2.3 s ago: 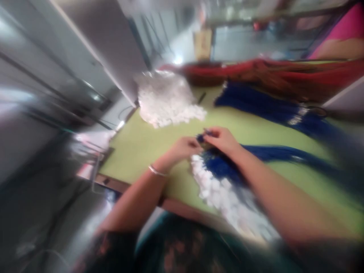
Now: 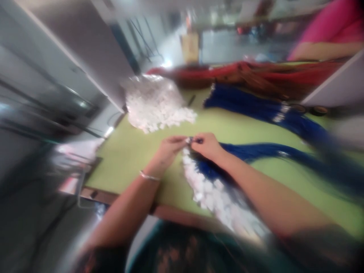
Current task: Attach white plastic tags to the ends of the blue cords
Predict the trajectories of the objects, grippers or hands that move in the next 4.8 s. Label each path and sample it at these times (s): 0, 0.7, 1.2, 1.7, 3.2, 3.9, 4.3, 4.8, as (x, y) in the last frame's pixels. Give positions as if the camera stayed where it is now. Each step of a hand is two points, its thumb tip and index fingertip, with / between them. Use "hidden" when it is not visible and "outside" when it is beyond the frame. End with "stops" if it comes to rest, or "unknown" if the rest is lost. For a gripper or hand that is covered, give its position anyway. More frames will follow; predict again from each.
white plastic tag: hidden hidden hidden (168, 126) (191, 140) hidden hidden hidden
white plastic tag: hidden hidden hidden hidden hidden hidden (183, 134) (188, 139)
left hand: (187, 143)/(186, 139) (189, 147)/(188, 144) (177, 133)/(177, 135) (170, 127)/(170, 124) (191, 141)/(190, 143) (180, 125)/(183, 124) (182, 134)/(181, 132) (188, 140)/(186, 137)
right hand: (193, 145)/(194, 147) (195, 146)/(199, 150) (193, 137)/(193, 136) (195, 137)/(196, 139) (194, 144)/(197, 149) (194, 138)/(197, 141) (196, 137)/(196, 140) (195, 141)/(196, 143)

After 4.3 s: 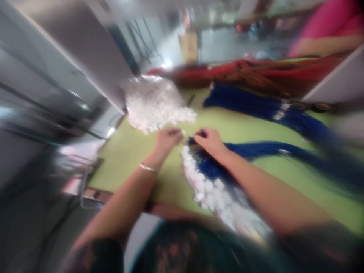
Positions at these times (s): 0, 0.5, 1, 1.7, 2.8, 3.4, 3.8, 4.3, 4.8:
white plastic tag: (183, 133) (188, 139) (190, 139) (186, 147) hidden hidden hidden hidden hidden
left hand: (182, 133)/(181, 132) (188, 140)/(186, 136) (191, 141)/(190, 139) (184, 144)/(186, 145) (188, 136)/(185, 139) (188, 141)/(185, 139) (190, 142)/(188, 141) (191, 143)/(188, 144) (164, 134)/(166, 135)
right hand: (196, 137)/(196, 139) (195, 141)/(196, 142) (195, 141)/(197, 144) (194, 132)/(195, 137) (194, 141)/(194, 143) (194, 143)/(196, 146) (194, 143)/(197, 146) (194, 143)/(199, 147) (193, 138)/(191, 140)

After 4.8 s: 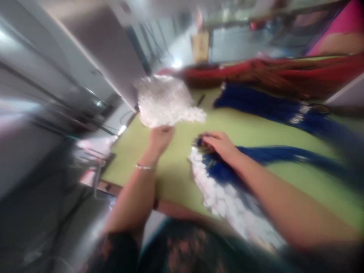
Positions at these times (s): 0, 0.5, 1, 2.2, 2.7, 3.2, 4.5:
white plastic tag: hidden (166, 129) (193, 141) (198, 141) (196, 140) (197, 141) hidden
left hand: (173, 134)/(176, 134) (167, 132)/(167, 130) (194, 136)/(192, 136) (196, 143)/(196, 141) (196, 142)/(195, 136) (198, 142)/(195, 137) (171, 129)/(172, 126)
right hand: (203, 139)/(201, 140) (204, 143)/(206, 144) (200, 141)/(205, 148) (201, 143)/(205, 146) (202, 142)/(205, 146) (202, 144)/(205, 149) (201, 141)/(200, 140)

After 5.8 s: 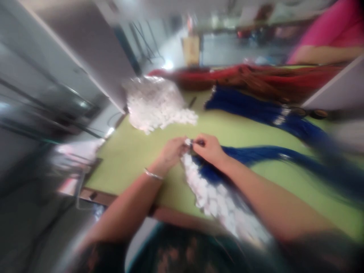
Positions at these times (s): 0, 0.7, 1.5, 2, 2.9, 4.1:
white plastic tag: hidden hidden hidden (162, 131) (169, 133) (192, 141)
left hand: (188, 136)/(188, 144) (192, 142)/(191, 143) (151, 129)/(155, 126) (160, 132)/(162, 127) (169, 130)/(170, 129) (192, 139)/(191, 141)
right hand: (195, 144)/(195, 147) (195, 145)/(198, 149) (197, 138)/(195, 138) (196, 139)/(196, 142) (196, 138)/(195, 139) (196, 144)/(198, 146)

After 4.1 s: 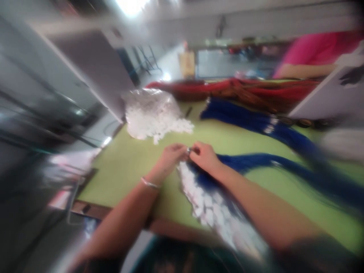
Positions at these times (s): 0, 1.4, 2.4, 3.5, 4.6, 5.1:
white plastic tag: hidden (157, 141) (185, 151) hidden hidden hidden
white plastic tag: hidden hidden hidden (156, 136) (186, 149) (187, 151)
left hand: (188, 148)/(187, 150) (156, 145)/(159, 141) (186, 147)/(184, 151) (160, 139)/(161, 136) (186, 148)/(187, 149) (188, 151)/(187, 149)
right hand: (192, 153)/(194, 155) (190, 150)/(191, 151) (190, 155)/(191, 161) (195, 144)/(191, 146) (191, 153)/(189, 156) (191, 153)/(194, 159)

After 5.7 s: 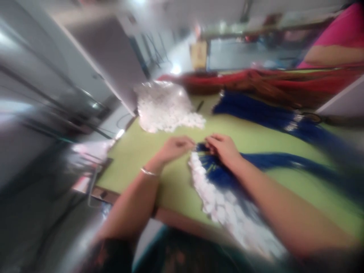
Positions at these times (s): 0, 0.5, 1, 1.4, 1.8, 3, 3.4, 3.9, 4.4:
bundle of blue cords with white tags: (253, 162) (252, 162) (251, 162) (251, 161) (251, 161) (256, 162) (264, 162) (261, 158) (256, 157)
white plastic tag: hidden (173, 130) (193, 140) (199, 144) (199, 145) hidden hidden hidden hidden
left hand: (188, 142)/(190, 143) (174, 133)/(176, 132) (191, 139)/(190, 136) (198, 144)/(197, 143) (199, 146)/(198, 144) (194, 193)/(211, 189) (202, 183)/(212, 186) (177, 129)/(177, 128) (190, 134)/(191, 135)
right hand: (207, 140)/(206, 144) (201, 145)/(199, 149) (204, 145)/(203, 149) (204, 147)/(205, 151) (204, 147)/(205, 153) (204, 138)/(206, 135) (206, 135)/(208, 135) (204, 129)/(204, 128) (201, 133)/(203, 135)

